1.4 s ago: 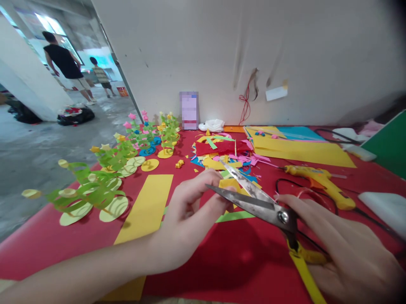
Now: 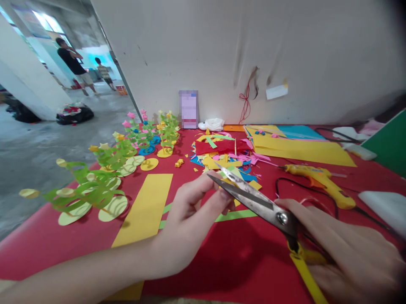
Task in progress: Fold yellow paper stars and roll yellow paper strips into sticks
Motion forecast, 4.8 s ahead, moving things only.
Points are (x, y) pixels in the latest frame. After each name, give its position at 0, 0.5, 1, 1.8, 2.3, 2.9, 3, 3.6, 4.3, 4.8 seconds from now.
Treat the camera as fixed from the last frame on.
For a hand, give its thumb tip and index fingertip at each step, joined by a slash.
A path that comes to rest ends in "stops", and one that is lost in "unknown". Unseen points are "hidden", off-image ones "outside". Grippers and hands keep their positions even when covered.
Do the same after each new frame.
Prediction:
yellow-handled scissors: (281, 218) (289, 209) (275, 191) (275, 184) stops
folded yellow paper star: (228, 190) (229, 186) (231, 191) (257, 216) (257, 221) (258, 216) (258, 215) (266, 214) (266, 213) (269, 210)
left hand: (224, 192)/(240, 198) (227, 185)/(226, 211) (231, 190)/(228, 219) (259, 217)/(250, 243) (258, 225)/(241, 239) (255, 213)/(249, 239) (257, 215)/(251, 231) (252, 206)/(256, 221) (259, 209)/(256, 222) (259, 214)/(262, 214)
right hand: (313, 242)/(290, 203) (308, 232)/(294, 200) (292, 204)/(291, 200) (269, 222)/(263, 211) (262, 214)/(263, 222) (262, 226)/(255, 204) (262, 223)/(255, 205) (271, 222)/(265, 206) (266, 222)/(260, 202) (268, 219)/(265, 199)

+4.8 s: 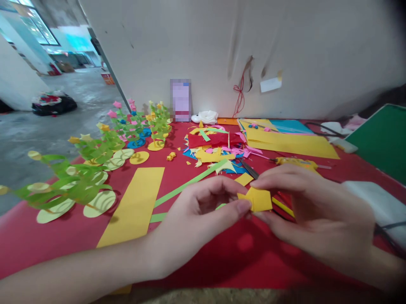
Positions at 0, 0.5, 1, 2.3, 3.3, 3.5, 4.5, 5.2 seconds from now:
folded yellow paper star: (259, 200) (259, 200) (259, 208) (261, 200) (252, 199) (250, 197) stops
left hand: (250, 205)/(252, 205) (251, 207)/(253, 210) (252, 218)/(251, 221) (245, 194)/(255, 199) (244, 200)/(237, 211) (243, 196)/(234, 212) (239, 195)/(231, 211) (235, 198)/(232, 213)
right hand: (258, 209)/(255, 190) (260, 209)/(254, 189) (259, 215)/(248, 202) (260, 210)/(258, 189) (252, 211)/(249, 190) (252, 211)/(247, 190) (249, 205)/(244, 188) (248, 206)/(248, 190)

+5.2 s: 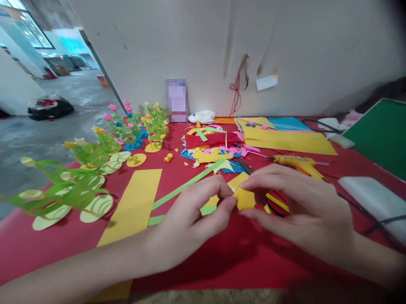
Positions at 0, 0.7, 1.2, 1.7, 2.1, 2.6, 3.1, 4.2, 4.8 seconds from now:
folded yellow paper star: (244, 199) (241, 201) (242, 216) (242, 212) (243, 214) (244, 201) (249, 195) (243, 205) (241, 213)
left hand: (231, 200)/(227, 215) (229, 207)/(226, 213) (227, 216)/(230, 220) (233, 209)/(235, 223) (238, 213)/(235, 229) (236, 200)/(235, 214) (233, 207)/(247, 187) (230, 198)/(232, 214) (234, 203)/(223, 226)
right hand: (244, 207)/(243, 191) (242, 209)/(244, 196) (241, 212)/(245, 221) (242, 204)/(249, 220) (242, 208)/(255, 224) (251, 212)/(243, 190) (254, 203)/(246, 181) (252, 206)/(241, 194) (248, 216)/(236, 204)

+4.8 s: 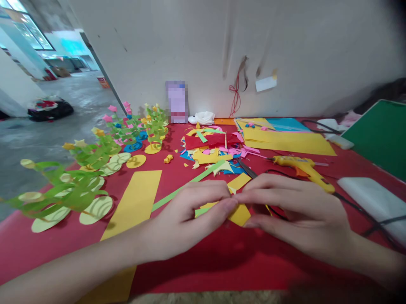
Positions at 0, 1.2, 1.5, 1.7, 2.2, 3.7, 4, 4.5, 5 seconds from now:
folded yellow paper star: (240, 215) (246, 203) (247, 206) (249, 208) (248, 210) (253, 219) (251, 220) (249, 217) (244, 214)
left hand: (233, 204)/(223, 227) (239, 211)/(237, 219) (241, 215)/(235, 209) (244, 220)/(237, 209) (237, 215)/(234, 211) (236, 218)/(234, 216) (243, 230)/(237, 218) (242, 220)/(233, 218) (228, 215)/(227, 225)
right hand: (248, 218)/(235, 205) (250, 211)/(242, 193) (248, 216)/(242, 193) (250, 220)/(244, 197) (249, 219)/(239, 199) (259, 230)/(242, 206) (251, 230)/(249, 210) (248, 229)/(242, 211) (248, 233)/(245, 215)

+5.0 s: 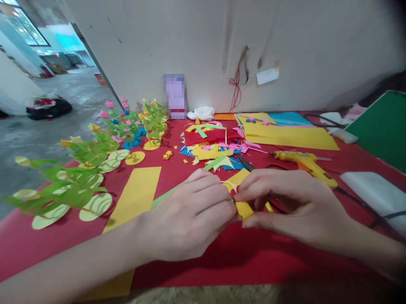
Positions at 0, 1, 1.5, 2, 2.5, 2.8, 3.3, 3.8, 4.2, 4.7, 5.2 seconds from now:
left hand: (228, 211)/(228, 220) (241, 218)/(231, 213) (226, 215)/(232, 222) (230, 202)/(233, 205) (238, 211)/(232, 212) (237, 211)/(231, 213) (229, 211)/(230, 217) (237, 205)/(233, 204) (231, 207)/(231, 205) (237, 207)/(227, 206) (233, 209)/(231, 210)
right hand: (248, 229)/(246, 210) (250, 222)/(242, 207) (245, 225)/(243, 213) (252, 218)/(240, 197) (247, 219)/(246, 206) (245, 218)/(244, 206) (248, 225)/(244, 210) (248, 218)/(247, 205) (247, 213)/(248, 207) (249, 208)/(246, 200) (256, 213)/(247, 205)

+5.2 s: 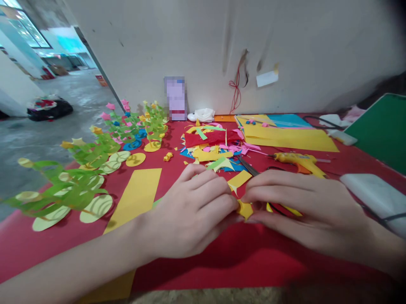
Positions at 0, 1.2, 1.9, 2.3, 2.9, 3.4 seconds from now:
folded yellow paper star: (246, 210) (247, 214) (246, 211) (244, 211) (244, 216) (255, 239)
left hand: (234, 211)/(231, 212) (232, 215)/(231, 218) (233, 210)/(226, 213) (229, 210)/(223, 215) (234, 220)/(224, 223) (236, 228)/(232, 234)
right hand: (256, 216)/(247, 208) (256, 215)/(246, 209) (255, 218)/(247, 209) (255, 220)/(246, 209) (264, 214)/(255, 220) (271, 231)/(257, 229)

